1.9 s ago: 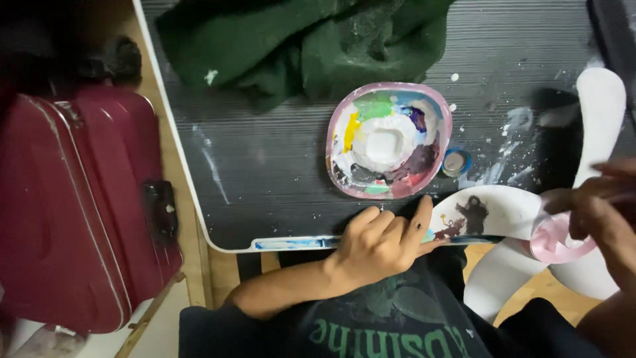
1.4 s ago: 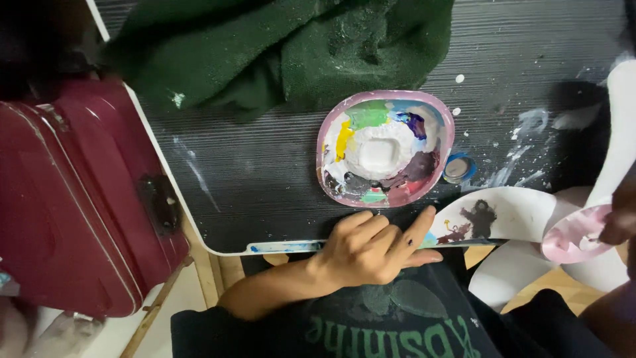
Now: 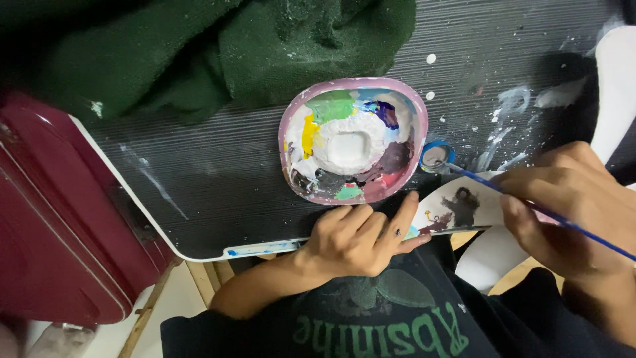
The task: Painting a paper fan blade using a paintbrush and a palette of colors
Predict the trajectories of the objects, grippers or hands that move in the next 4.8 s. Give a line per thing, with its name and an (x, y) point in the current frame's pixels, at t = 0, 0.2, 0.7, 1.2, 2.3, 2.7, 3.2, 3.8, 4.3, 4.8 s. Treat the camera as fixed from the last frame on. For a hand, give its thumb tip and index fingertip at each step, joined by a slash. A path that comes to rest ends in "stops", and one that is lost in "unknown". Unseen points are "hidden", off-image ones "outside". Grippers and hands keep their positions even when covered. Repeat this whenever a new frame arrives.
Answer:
blue-handled paintbrush: (537, 209) (538, 201) (532, 175) (537, 197) (543, 230) (528, 203) (494, 206) (489, 210) (589, 197) (587, 249)
white fan blades with pink hub: (547, 214) (544, 211) (508, 204) (550, 213) (538, 228) (512, 223) (496, 232) (468, 221) (543, 208) (555, 205)
right hand: (507, 201)/(492, 184) (503, 189)/(493, 179) (522, 180)/(516, 167) (523, 194)/(505, 185) (502, 210)/(497, 198) (543, 218)/(509, 211) (534, 221)/(501, 216) (503, 220)/(474, 206) (614, 220)/(622, 221) (562, 246)/(601, 265)

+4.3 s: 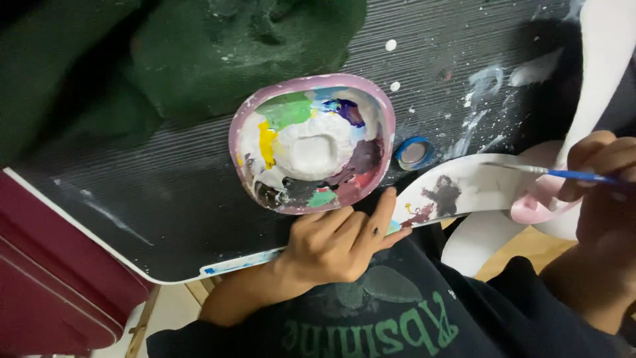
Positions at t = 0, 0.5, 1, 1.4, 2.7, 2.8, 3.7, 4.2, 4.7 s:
blue-handled paintbrush: (571, 175) (573, 228) (497, 246) (374, 278) (378, 198) (379, 193) (520, 268) (518, 273) (511, 272)
white fan blades with pink hub: (527, 201) (538, 192) (523, 196) (517, 221) (408, 231) (409, 232) (548, 205) stops
left hand: (412, 231)/(390, 192) (404, 234)/(392, 209) (400, 236)/(393, 215) (385, 252)/(392, 240) (378, 227)/(387, 217) (379, 228)/(387, 214) (405, 230)/(397, 202) stops
right hand: (598, 198)/(606, 197) (547, 228)/(587, 242) (552, 292)/(512, 249) (350, 267)/(338, 249) (388, 201)/(377, 187) (400, 190)/(388, 178) (546, 309)/(532, 284) (544, 300)/(531, 294) (535, 302)/(526, 286)

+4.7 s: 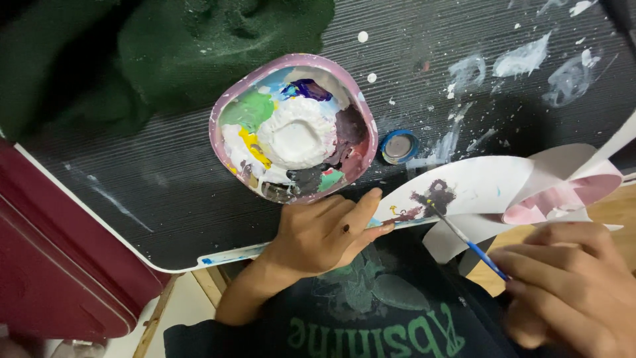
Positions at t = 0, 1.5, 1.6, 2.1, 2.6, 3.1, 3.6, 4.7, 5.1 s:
blue-handled paintbrush: (497, 271) (499, 265) (501, 272) (493, 273) (486, 265) (490, 274) (484, 268) (494, 267) (491, 264)
right hand: (519, 302)/(513, 286) (512, 298)/(511, 282) (514, 303)/(512, 286) (508, 305)/(499, 284) (491, 298)/(492, 282) (500, 310)/(497, 283) (493, 304)/(493, 282) (506, 290)/(501, 278) (501, 295)/(503, 278)

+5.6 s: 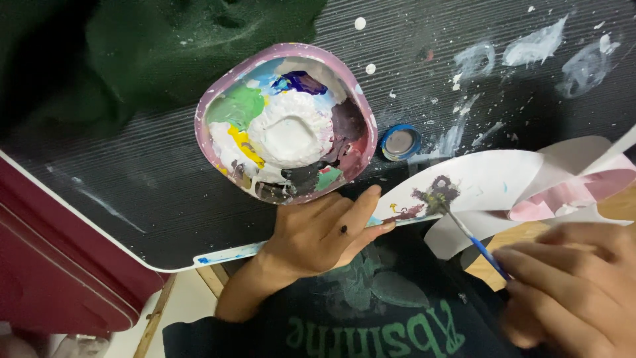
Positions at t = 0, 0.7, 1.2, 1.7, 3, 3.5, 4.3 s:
blue-handled paintbrush: (502, 271) (498, 267) (497, 272) (506, 268) (502, 266) (509, 265) (485, 271)
right hand: (501, 294)/(505, 280) (499, 291)/(504, 276) (498, 302)/(500, 279) (499, 305)/(505, 271) (519, 296)/(512, 281) (520, 293)/(519, 276) (500, 318)/(493, 286)

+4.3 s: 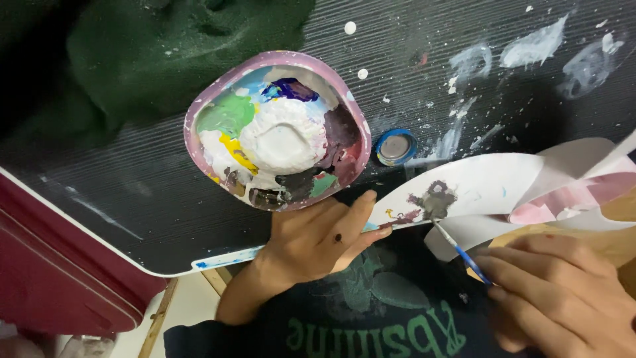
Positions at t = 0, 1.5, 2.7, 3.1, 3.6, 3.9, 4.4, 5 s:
blue-handled paintbrush: (484, 278) (478, 271) (512, 264) (496, 275) (505, 273) (504, 268) (469, 217) (495, 197)
white fan blades with pink hub: (541, 196) (549, 195) (552, 195) (556, 199) (558, 196) (559, 192) (435, 241) (417, 218)
left hand: (387, 228)/(370, 196) (387, 232)/(374, 204) (388, 226)/(373, 198) (387, 231)/(373, 200) (386, 229)/(375, 199) (386, 229)/(373, 199) (369, 256)/(353, 206) (361, 251)/(349, 205)
right hand: (498, 327)/(492, 294) (499, 307)/(490, 276) (525, 305)/(532, 286) (510, 327)/(511, 292) (517, 325)/(514, 291) (536, 311)/(518, 283) (493, 238)/(474, 241) (490, 180)/(457, 181)

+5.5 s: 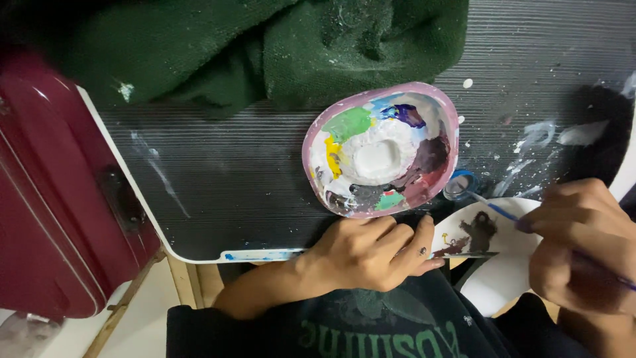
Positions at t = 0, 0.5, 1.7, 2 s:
blue-handled paintbrush: (550, 239) (511, 265) (467, 261) (469, 263)
white fan blades with pink hub: (517, 249) (584, 227) (567, 235) (564, 235)
left hand: (444, 265)/(429, 221) (446, 262)/(432, 216) (444, 252)/(433, 217) (446, 250)/(431, 218)
right hand: (550, 229)/(516, 229) (505, 251)/(484, 257) (453, 270)/(445, 244) (454, 273)/(449, 244)

